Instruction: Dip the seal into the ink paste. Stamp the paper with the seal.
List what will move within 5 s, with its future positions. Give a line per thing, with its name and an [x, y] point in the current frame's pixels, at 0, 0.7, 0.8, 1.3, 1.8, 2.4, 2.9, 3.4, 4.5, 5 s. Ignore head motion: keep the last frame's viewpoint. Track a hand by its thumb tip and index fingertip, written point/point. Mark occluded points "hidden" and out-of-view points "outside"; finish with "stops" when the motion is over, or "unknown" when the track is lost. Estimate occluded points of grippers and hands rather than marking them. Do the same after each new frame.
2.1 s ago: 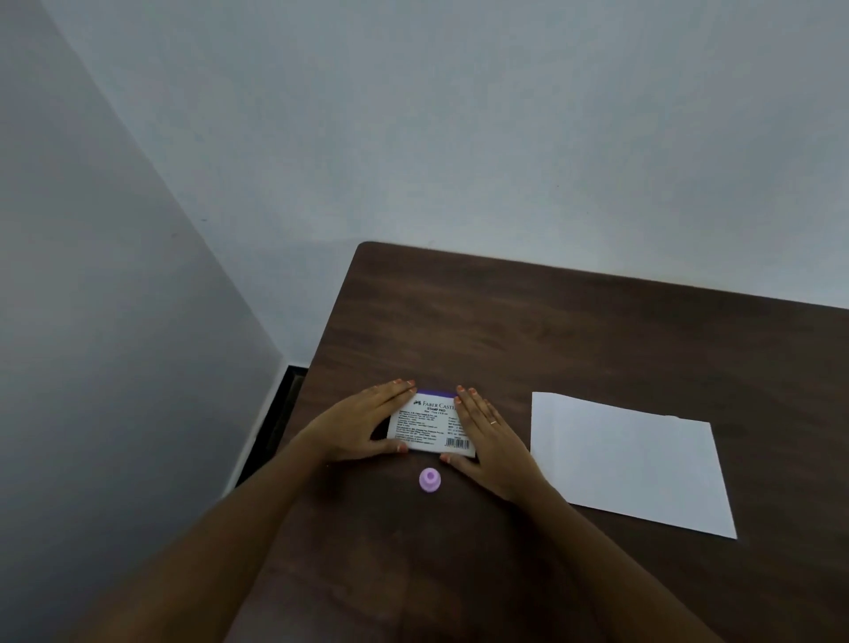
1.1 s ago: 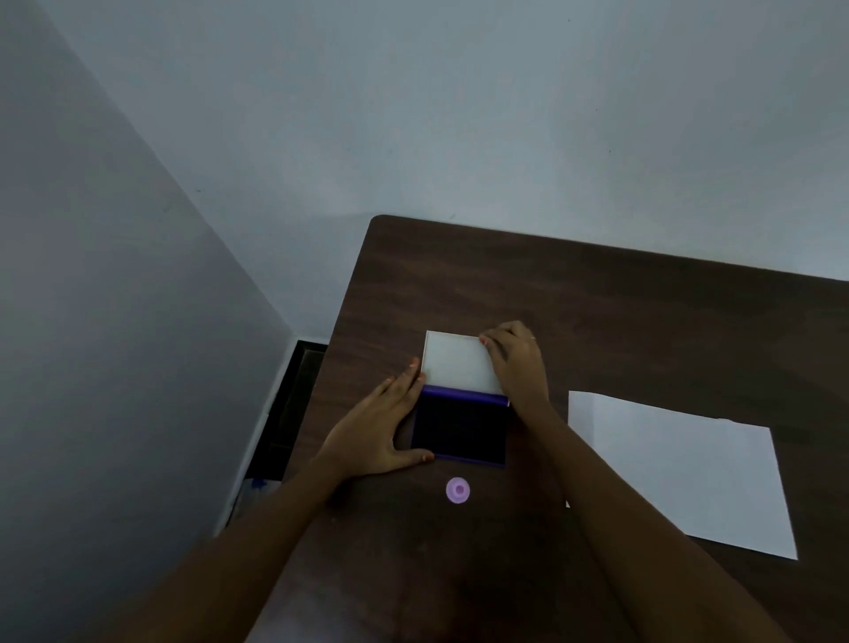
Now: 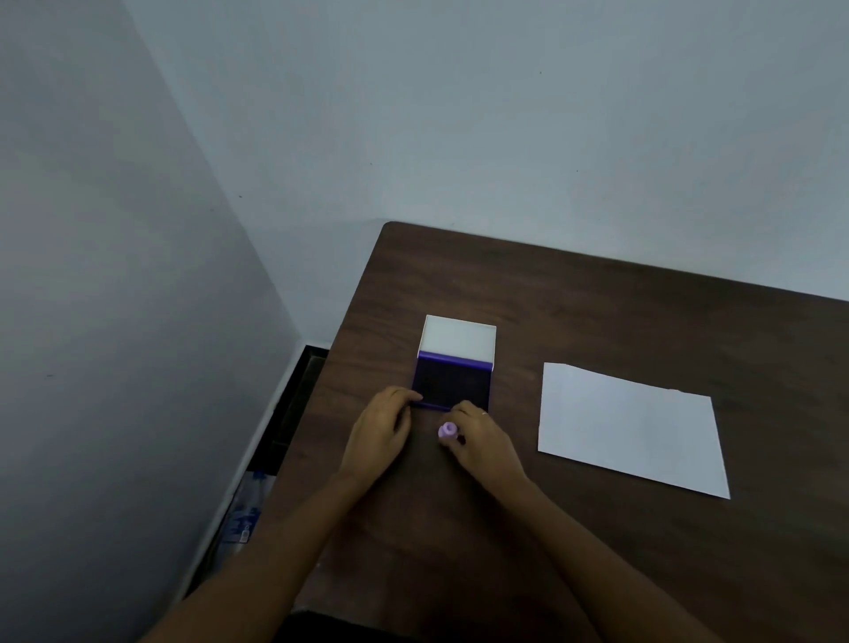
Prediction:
small lilac seal stamp: [448, 431] [476, 385] [476, 386] [485, 374] [449, 369] [427, 368] [427, 367] [478, 353] [595, 371] [562, 368]
yellow smiley stamp cap: hidden [472, 381] [470, 382] [421, 419] [424, 429] stops
left hand: [407, 410]/[418, 393] [476, 392]/[473, 362] [476, 393]/[471, 366] [425, 429]/[424, 408] [427, 408]/[403, 368] [431, 405]/[415, 359] [432, 405]/[414, 359] [420, 390]/[407, 356] [599, 465]/[596, 408] [602, 462]/[589, 420]
right hand: [440, 429]/[442, 422] [476, 386]/[467, 371] [477, 385]/[469, 372] [484, 383]/[480, 364] [447, 366]/[454, 358] [427, 363]/[428, 356] [426, 364]/[428, 358] [480, 357]/[473, 354] [596, 365]/[596, 370] [559, 360]/[560, 363]

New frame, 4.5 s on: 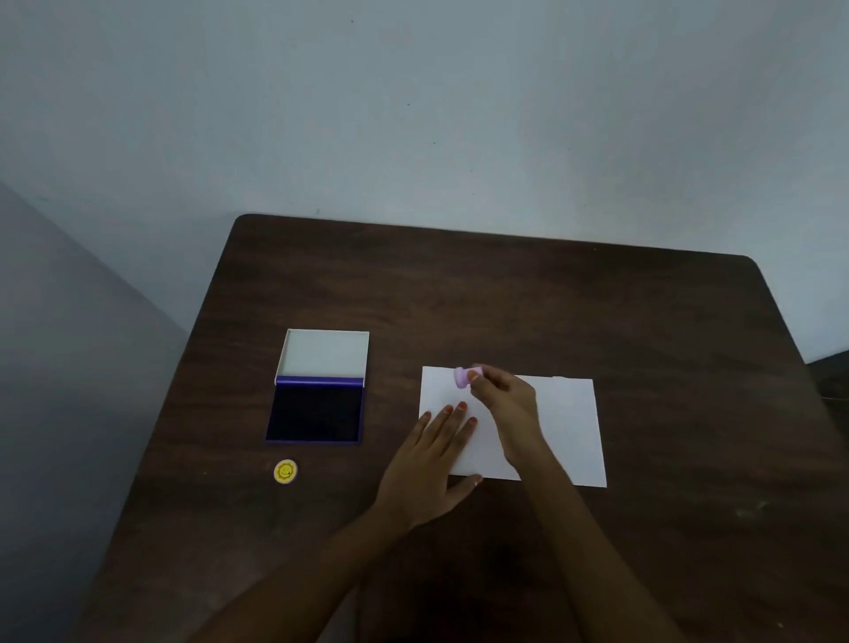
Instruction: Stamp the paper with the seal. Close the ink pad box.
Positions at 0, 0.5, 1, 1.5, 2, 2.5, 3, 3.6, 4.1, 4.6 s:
small lilac seal stamp: [467, 377] [439, 373] [437, 374] [436, 376] [439, 373] [504, 358] [509, 360] [467, 386] [348, 454] [323, 457]
left hand: [480, 475]/[474, 413] [480, 473]/[471, 425] [480, 477]/[471, 427] [482, 485]/[471, 429] [482, 472]/[473, 418] [480, 473]/[472, 411] [479, 474]/[471, 412] [404, 480]/[414, 448] [305, 479]/[270, 442] [280, 467]/[282, 467]
right hand: [468, 370]/[468, 375] [433, 365]/[438, 366] [427, 372]/[435, 364] [427, 372]/[438, 361] [430, 368]/[435, 365] [507, 355]/[503, 354] [510, 359]/[503, 358] [464, 385]/[459, 383] [330, 460]/[343, 442] [308, 466]/[316, 447]

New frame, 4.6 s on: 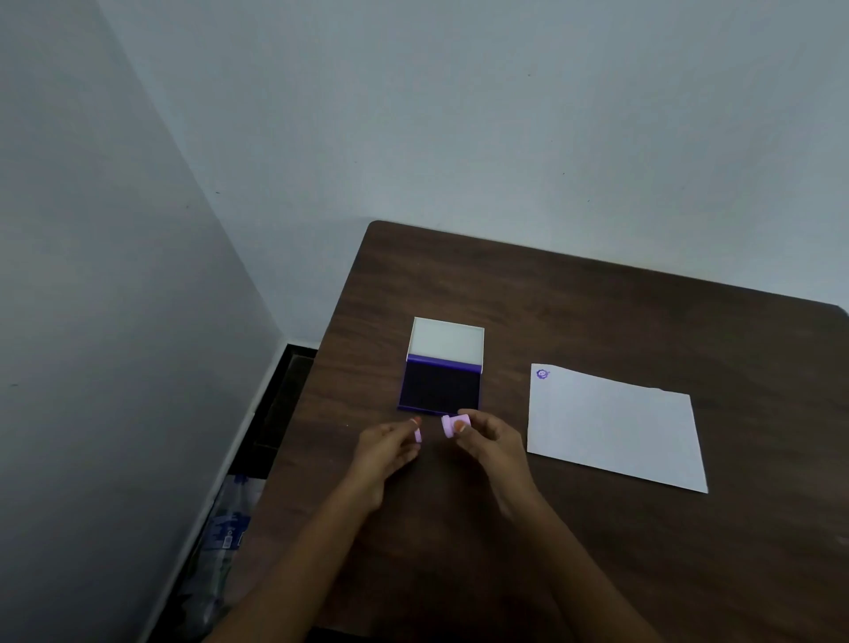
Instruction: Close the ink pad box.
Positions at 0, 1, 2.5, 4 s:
purple ink pad box with white lid: [444, 366] [444, 366] [447, 369] [444, 389]
small lilac seal stamp: [455, 424] [435, 427] [426, 438] [426, 438]
left hand: [417, 427]/[419, 428] [424, 430]/[429, 421] [420, 320]/[413, 317] [394, 417]/[408, 393]
right hand: [450, 426]/[456, 412] [422, 429]/[429, 414] [481, 340]/[481, 333] [481, 438]/[475, 410]

